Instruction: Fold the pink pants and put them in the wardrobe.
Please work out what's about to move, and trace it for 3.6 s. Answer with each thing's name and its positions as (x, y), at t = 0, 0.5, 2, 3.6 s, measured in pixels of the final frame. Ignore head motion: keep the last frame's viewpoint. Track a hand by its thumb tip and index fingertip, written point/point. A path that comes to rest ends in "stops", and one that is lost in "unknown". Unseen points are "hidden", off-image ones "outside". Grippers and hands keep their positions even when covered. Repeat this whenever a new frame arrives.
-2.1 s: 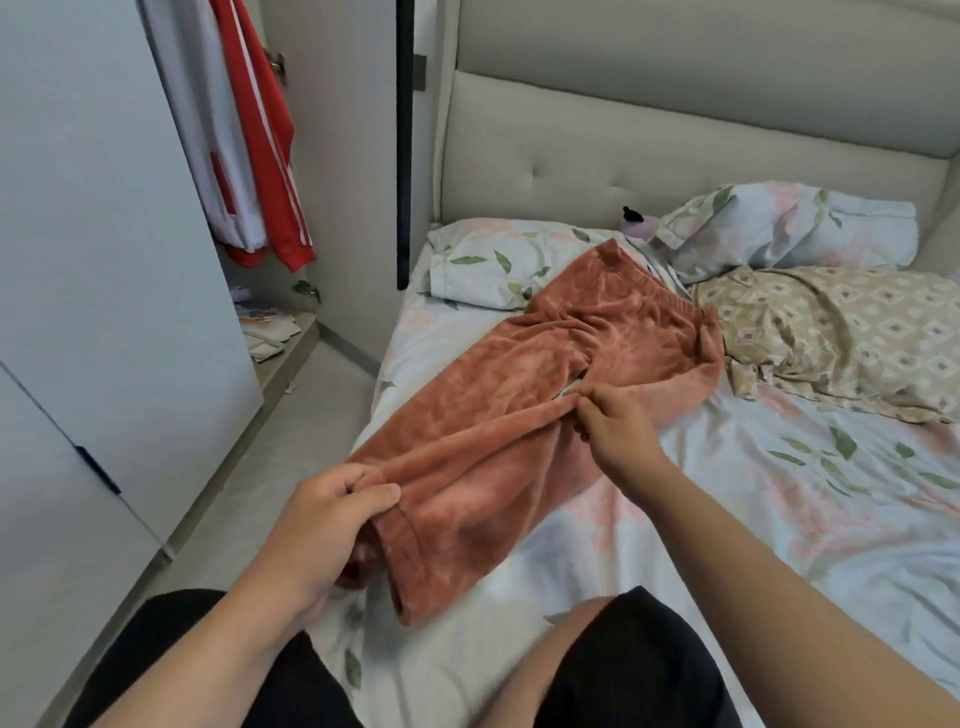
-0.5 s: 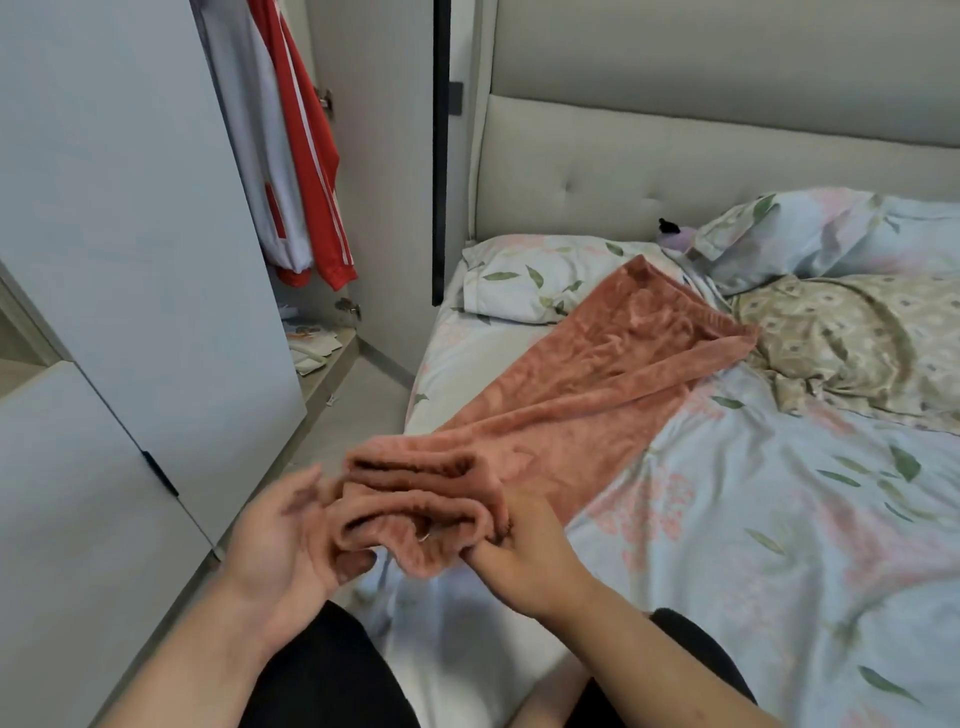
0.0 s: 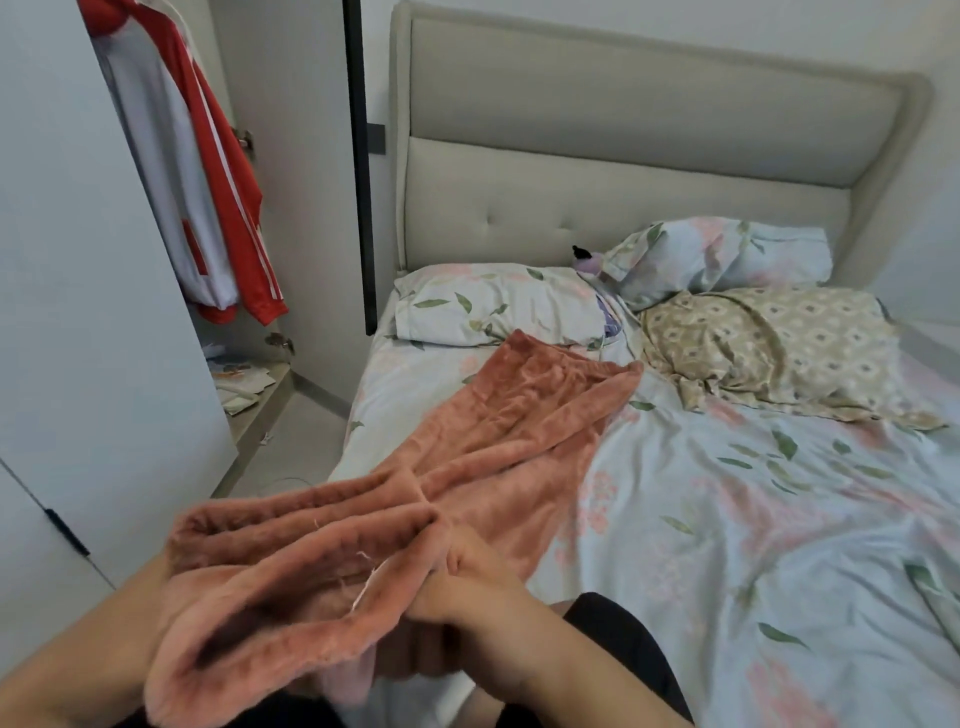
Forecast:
pink fleece pants: hidden hidden (526, 432) (490, 473)

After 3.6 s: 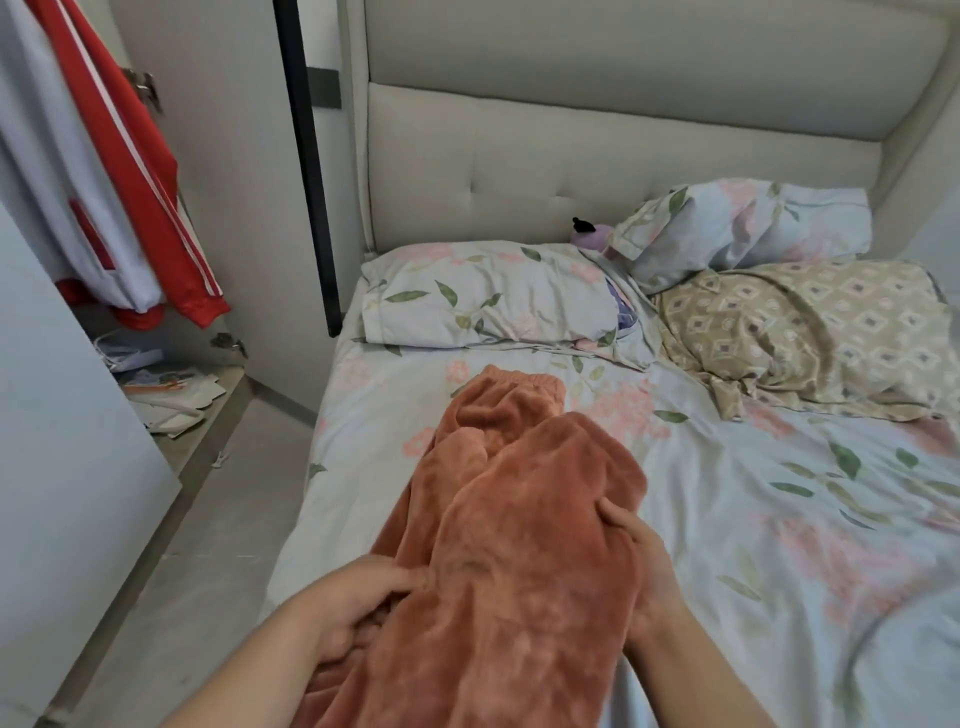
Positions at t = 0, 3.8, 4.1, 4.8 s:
pink fleece pants: (502, 563) hidden hidden (431, 694)

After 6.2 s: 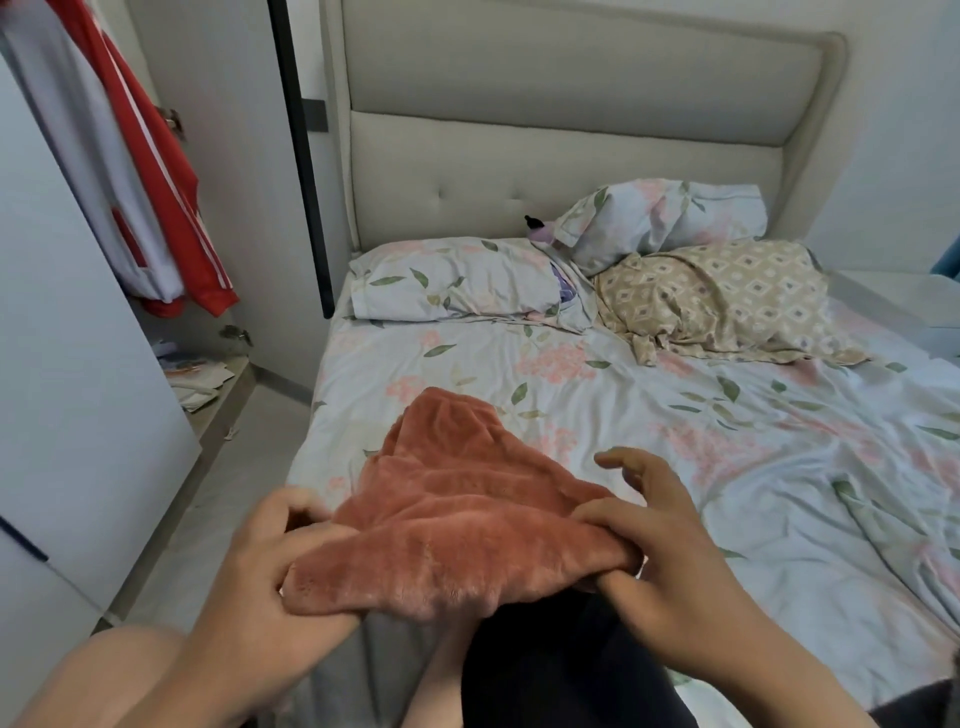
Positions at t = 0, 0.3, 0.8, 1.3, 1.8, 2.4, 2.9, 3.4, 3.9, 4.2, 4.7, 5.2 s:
pink fleece pants: (454, 518) (435, 485) (438, 469) (444, 456) (454, 464) (455, 471) (454, 478) (451, 471) (454, 469) (452, 462) (453, 475) (449, 483)
left hand: (368, 606)/(378, 536) (346, 503)/(350, 491) (411, 519)/(396, 485) (411, 450)/(412, 448) (419, 447)/(418, 468) (411, 462)/(411, 478) (390, 475)/(402, 487) (414, 380)/(412, 400) (393, 380)/(369, 372) (440, 447)/(429, 409) (444, 452)/(430, 412) (438, 453)/(426, 418)
right hand: (589, 572)/(555, 529) (532, 547)/(520, 449) (493, 426)/(488, 429) (488, 464)/(486, 455) (492, 442)/(486, 470) (535, 495)/(556, 486) (513, 478)/(507, 485) (505, 390)/(498, 413) (535, 392)/(537, 405) (470, 440)/(482, 402) (463, 445)/(472, 412) (452, 450)/(469, 419)

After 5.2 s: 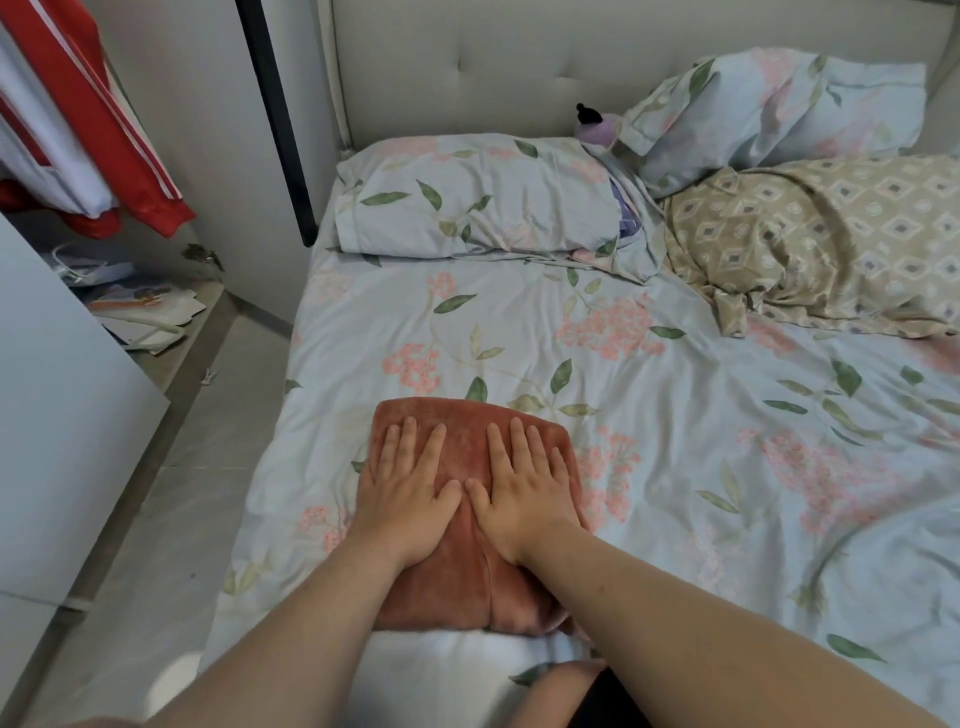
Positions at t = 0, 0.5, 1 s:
pink fleece pants: (465, 518) (463, 522) (439, 588)
left hand: (451, 474)/(434, 418) (447, 497)/(384, 442) (404, 559)/(410, 557)
right hand: (471, 475)/(495, 422) (484, 484)/(555, 445) (482, 555)/(478, 558)

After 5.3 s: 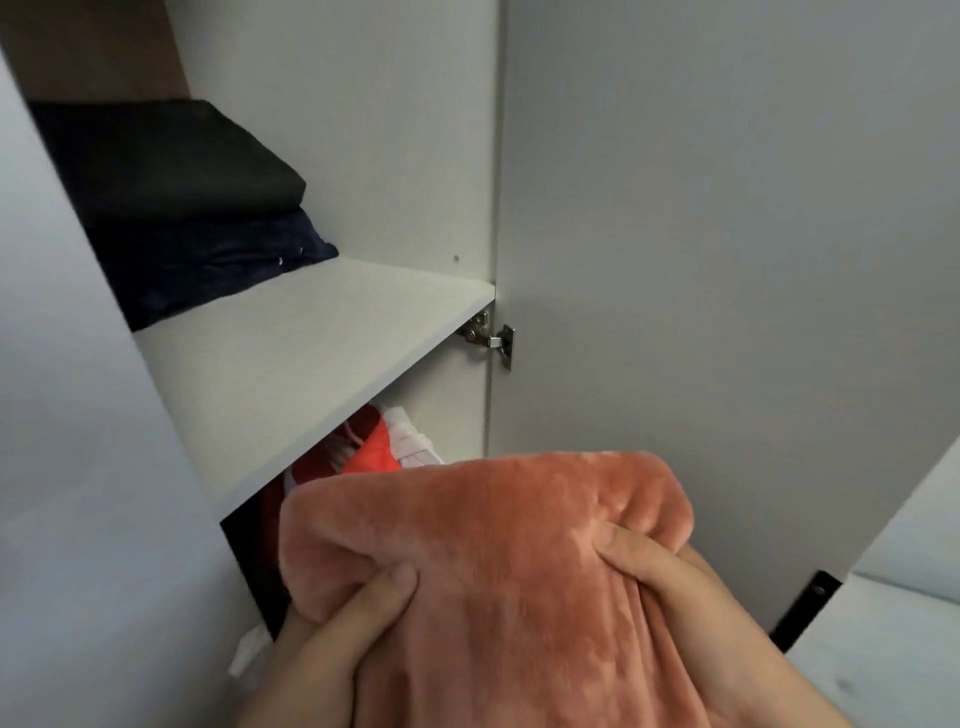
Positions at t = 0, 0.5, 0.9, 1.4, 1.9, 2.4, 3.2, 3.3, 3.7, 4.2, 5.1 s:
pink fleece pants: hidden hidden hidden outside outside (191, 8) (178, 24) (185, 39) (159, 35) (122, 62) (175, 123)

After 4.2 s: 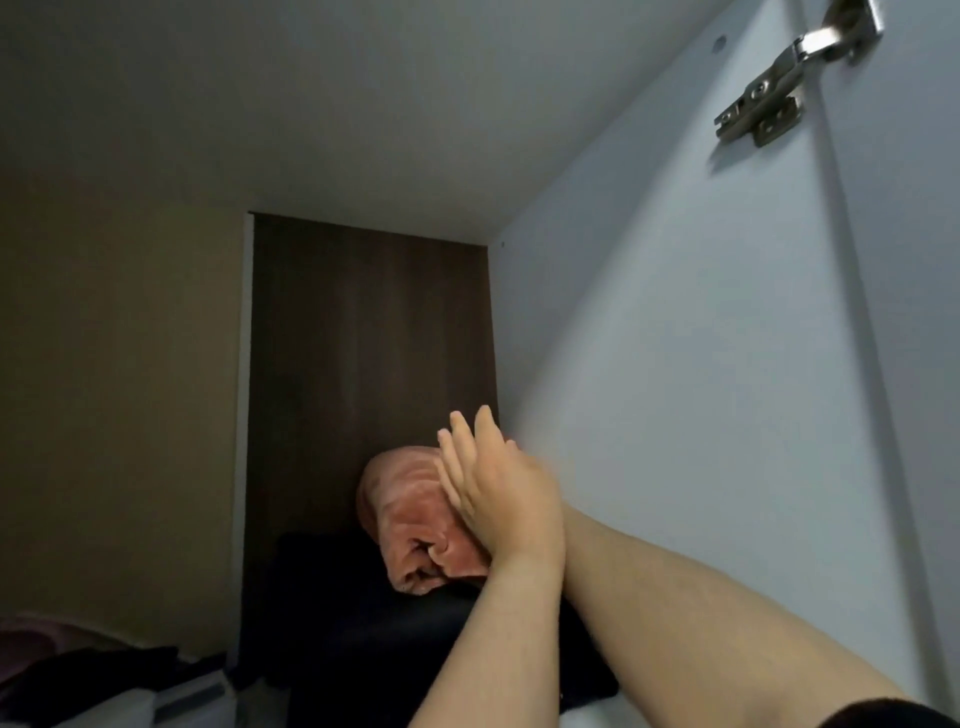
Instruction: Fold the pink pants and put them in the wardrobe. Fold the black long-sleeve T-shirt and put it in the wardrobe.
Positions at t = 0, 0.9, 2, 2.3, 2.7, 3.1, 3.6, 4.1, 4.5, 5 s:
pink fleece pants: (420, 510) (467, 524) (483, 496) (462, 490) (374, 632) (374, 632) (374, 632) hidden hidden hidden
left hand: (507, 450)/(481, 408) (442, 501)/(421, 472) (453, 496)/(431, 467) (534, 559)/(512, 494) (659, 663)/(614, 538) outside unknown
right hand: (477, 497)/(484, 476) (470, 498)/(465, 469) (526, 521)/(526, 494) (591, 569)/(582, 534) outside/(734, 628) outside unknown

